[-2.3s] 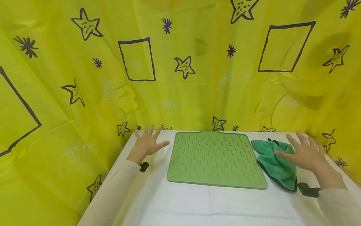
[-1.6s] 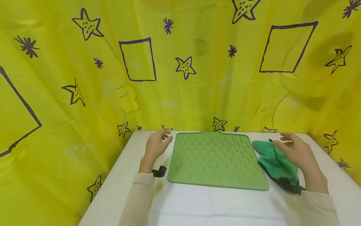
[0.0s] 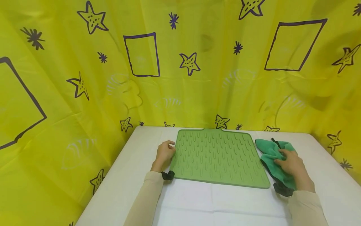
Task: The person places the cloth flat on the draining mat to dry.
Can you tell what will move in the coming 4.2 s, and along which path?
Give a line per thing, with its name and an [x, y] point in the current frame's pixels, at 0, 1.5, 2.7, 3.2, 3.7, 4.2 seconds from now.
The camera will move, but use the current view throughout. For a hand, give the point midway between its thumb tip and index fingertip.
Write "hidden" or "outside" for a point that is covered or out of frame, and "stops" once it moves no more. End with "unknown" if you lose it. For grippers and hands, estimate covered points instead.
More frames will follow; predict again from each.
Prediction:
green cloth with dark trim: [278, 161] [276, 149] [251, 146] [241, 145] [231, 147] [227, 150]
right hand: [283, 156] [291, 136] [261, 132] [253, 132] [244, 134] [239, 137]

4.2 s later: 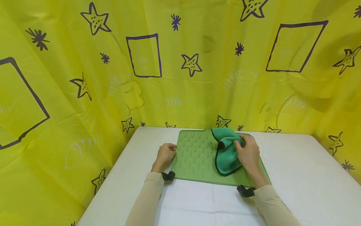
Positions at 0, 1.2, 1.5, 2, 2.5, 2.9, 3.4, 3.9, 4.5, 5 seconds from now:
left hand: [178, 151] [178, 150] [179, 148] [192, 144] [207, 155] [213, 158] [210, 153] [204, 149] [205, 158] [205, 157]
right hand: [240, 138] [225, 152] [227, 150] [245, 145] [252, 160] [249, 163] [252, 160] [261, 155] [259, 161] [254, 166]

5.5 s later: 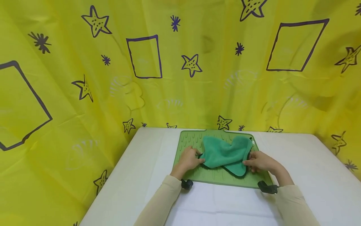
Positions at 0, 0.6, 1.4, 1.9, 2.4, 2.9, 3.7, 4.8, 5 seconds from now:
green cloth with dark trim: [227, 154] [227, 154] [224, 154] [224, 156] [224, 157] [223, 159] stops
left hand: [204, 158] [203, 161] [193, 152] [194, 156] [192, 158] [191, 164] [190, 155] [202, 141] [204, 142]
right hand: [249, 165] [249, 170] [252, 166] [252, 167] [256, 169] [257, 171] [257, 165] [257, 145] [255, 147]

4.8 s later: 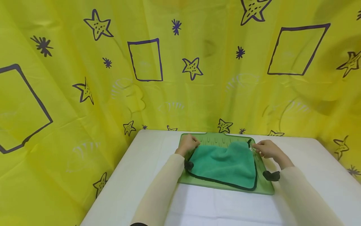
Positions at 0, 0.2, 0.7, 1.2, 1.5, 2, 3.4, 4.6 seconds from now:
green cloth with dark trim: [224, 164] [224, 164] [225, 165] [225, 164] [224, 162] [222, 160] [221, 158] [219, 156]
left hand: [202, 143] [204, 145] [209, 148] [207, 144] [205, 140] [198, 138] [200, 135] [196, 139]
right hand: [258, 149] [255, 151] [250, 150] [251, 150] [254, 145] [254, 143] [253, 139] [251, 140]

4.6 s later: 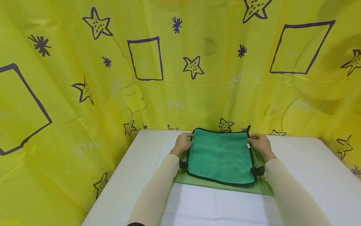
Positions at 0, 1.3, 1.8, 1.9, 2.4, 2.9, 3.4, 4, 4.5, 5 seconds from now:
left hand: [197, 139] [195, 140] [191, 154] [192, 156] [192, 165] [191, 162] [191, 162] [191, 162] [191, 165] [192, 166]
right hand: [253, 139] [253, 142] [256, 159] [256, 163] [255, 177] [258, 176] stops

